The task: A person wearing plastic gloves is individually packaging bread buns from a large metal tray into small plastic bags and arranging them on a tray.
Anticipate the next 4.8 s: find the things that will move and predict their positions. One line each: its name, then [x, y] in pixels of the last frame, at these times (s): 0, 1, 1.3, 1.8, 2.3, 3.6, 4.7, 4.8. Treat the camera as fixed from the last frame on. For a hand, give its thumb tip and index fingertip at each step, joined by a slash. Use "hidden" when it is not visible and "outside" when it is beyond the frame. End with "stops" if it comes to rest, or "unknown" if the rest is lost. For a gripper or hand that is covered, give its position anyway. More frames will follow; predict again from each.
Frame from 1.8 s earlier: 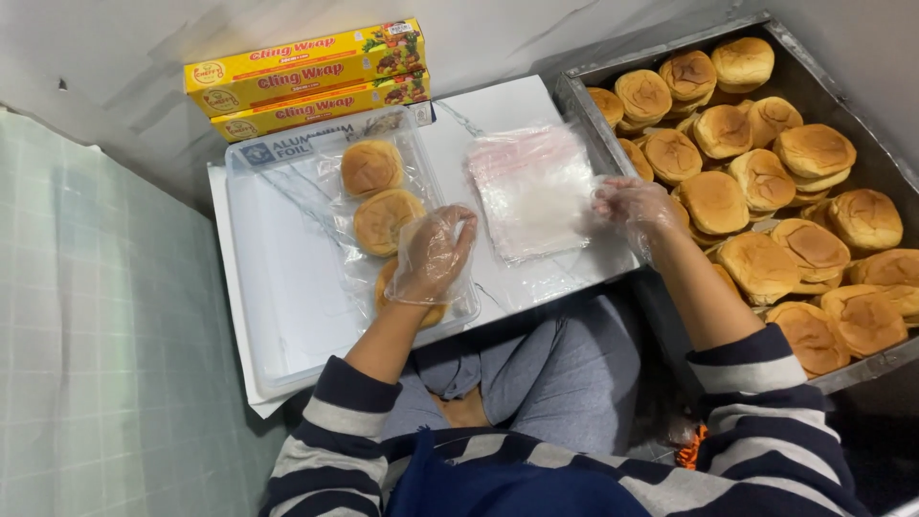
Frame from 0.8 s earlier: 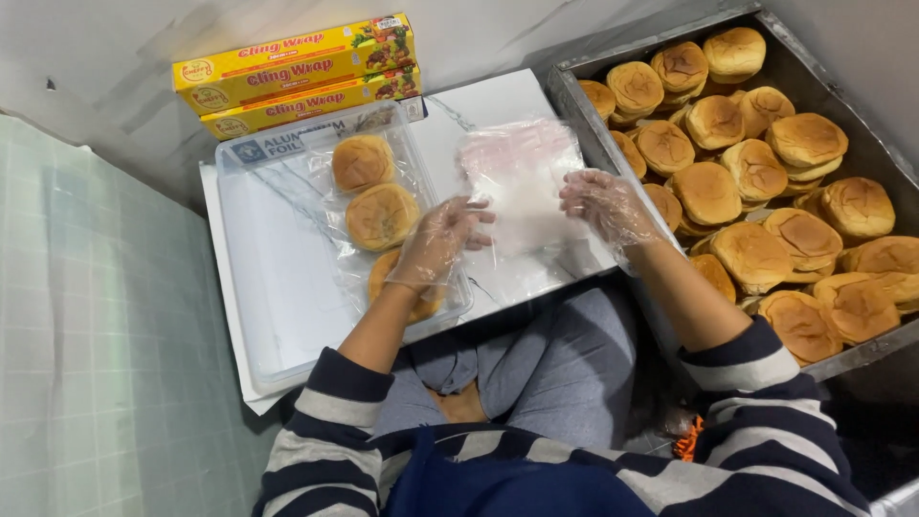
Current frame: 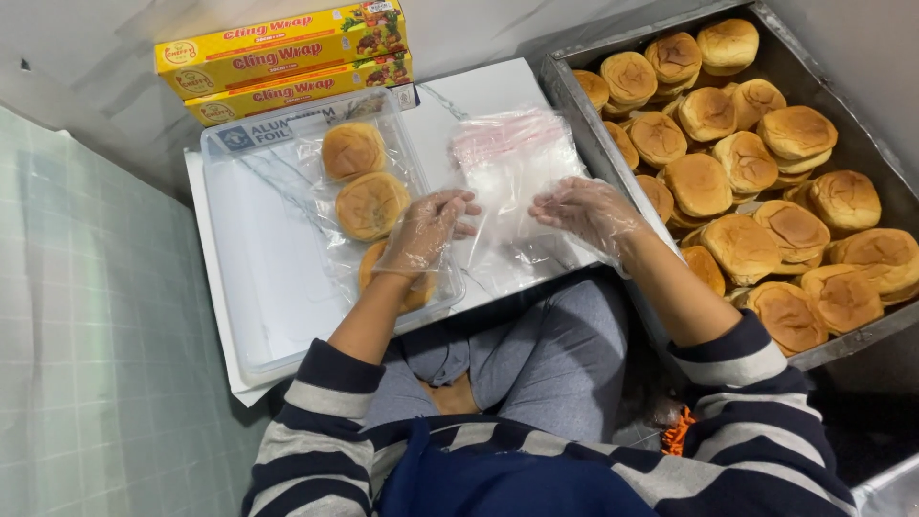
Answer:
clear plastic bag: [514, 230] [509, 235] [505, 240] [502, 251] [493, 240] [495, 196] [478, 203] [477, 204]
golden bread bun: [798, 132] [798, 132] [798, 132] [798, 132] [798, 132] [793, 115] [569, 149] [554, 163]
left hand: [456, 203]/[469, 198] [444, 200]/[471, 197] [450, 190]/[488, 187] [457, 187]/[485, 169] [433, 166]/[442, 170] [417, 170]/[423, 174] [398, 170]/[410, 169] [399, 169]/[409, 169]
right hand: [556, 200]/[557, 187] [559, 198]/[514, 195] [560, 194]/[508, 197] [565, 191]/[502, 207] [585, 169]/[529, 166] [833, 104]/[822, 101] [604, 125]/[589, 112] [589, 140]/[575, 130]

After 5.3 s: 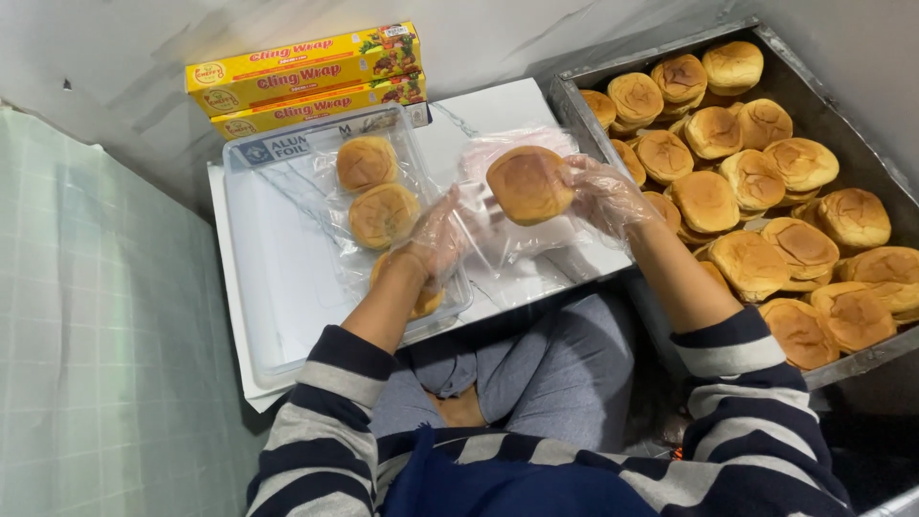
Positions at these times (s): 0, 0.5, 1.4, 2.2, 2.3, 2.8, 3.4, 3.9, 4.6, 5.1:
clear plastic bag: [503, 218] [499, 224] [471, 204] [458, 225] [459, 223] [457, 224] [467, 232] [471, 229] [456, 240] [395, 222]
golden bread bun: [530, 184] [490, 216] [461, 198] [451, 230] [452, 226] [454, 230] [467, 240] [469, 237] [455, 243] [395, 223]
left hand: [449, 183]/[474, 182] [456, 185]/[472, 188] [417, 180]/[417, 180] [418, 195]/[423, 193] [413, 194]/[417, 191] [401, 196]/[386, 206] [417, 212]/[424, 208] [426, 220]/[432, 204] [402, 206]/[404, 211] [345, 192]/[349, 195]
right hand: [564, 179]/[562, 160] [540, 199]/[532, 193] [514, 166]/[521, 165] [511, 198]/[512, 195] [515, 197]/[518, 192] [514, 201]/[521, 204] [515, 200]/[511, 211] [529, 204]/[522, 191] [505, 192]/[503, 205] [451, 194]/[449, 196]

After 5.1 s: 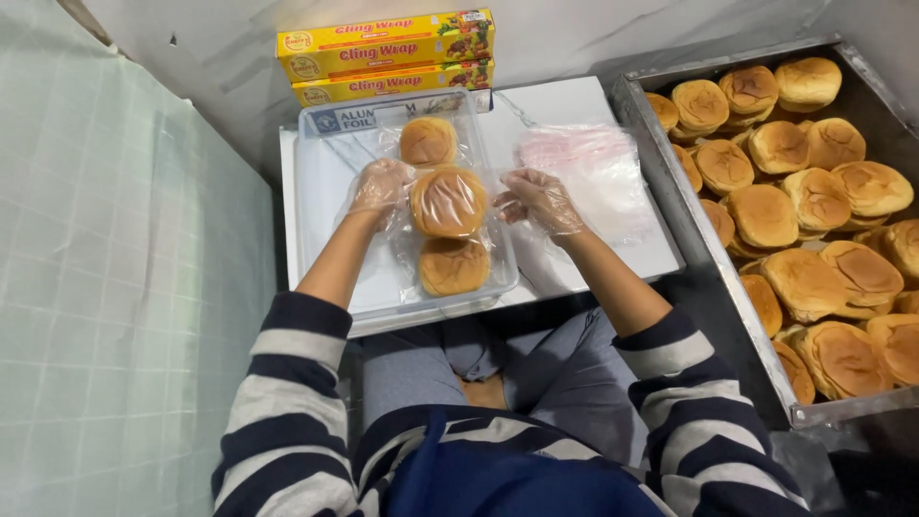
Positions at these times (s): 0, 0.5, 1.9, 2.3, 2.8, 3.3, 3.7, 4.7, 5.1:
clear plastic bag: [447, 203] [432, 131] [442, 122] stops
golden bread bun: [448, 203] [433, 131] [443, 121] stops
left hand: [404, 167]/[406, 171] [390, 121]/[381, 129] [496, 144]/[489, 126] [520, 171]/[518, 156] [520, 173]/[523, 162] [526, 178]/[529, 171] [524, 173]/[527, 169] [536, 134]/[530, 161] [551, 152]/[556, 168]
right hand: [511, 178]/[508, 181] [592, 183]/[592, 187] [651, 198]/[655, 183] [620, 213]/[626, 192] [605, 235]/[613, 206] [618, 208]/[621, 205] [624, 203]/[626, 206] [629, 214]/[632, 195] [630, 216]/[631, 197]

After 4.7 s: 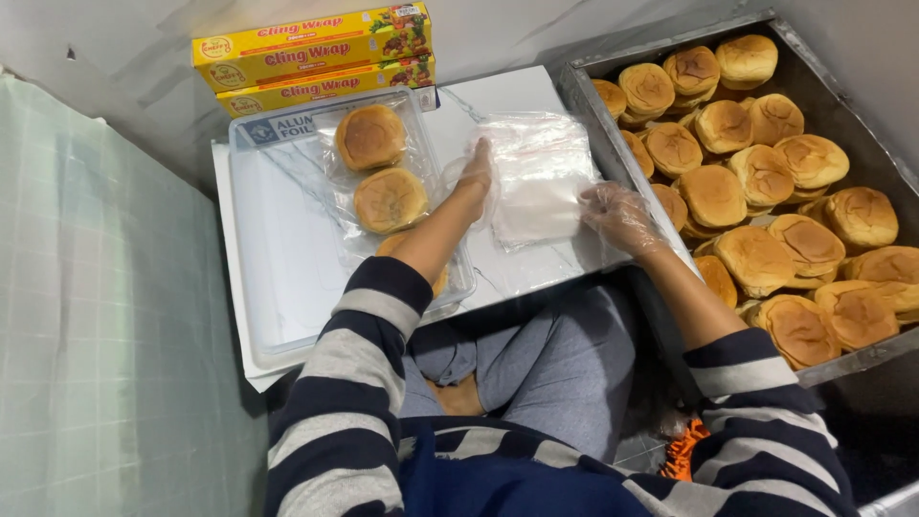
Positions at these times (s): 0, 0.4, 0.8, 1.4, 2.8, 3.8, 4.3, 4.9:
clear plastic bag: [538, 180] [538, 182] [546, 189] [563, 158] [545, 186] [550, 206] [550, 226] [542, 252]
left hand: [480, 138]/[479, 164] [498, 154]/[505, 170] [530, 179]/[525, 173] [562, 149]/[568, 146] [505, 167]/[521, 154] [488, 174]/[517, 158] [494, 186]/[524, 166] [489, 196]/[515, 170]
right hand: [579, 215]/[580, 195] [580, 217]/[580, 197] [578, 208]/[582, 187] [598, 154]/[614, 129] [603, 164]/[589, 160] [609, 202]/[570, 182] [589, 185]/[538, 196] [580, 196]/[522, 213]

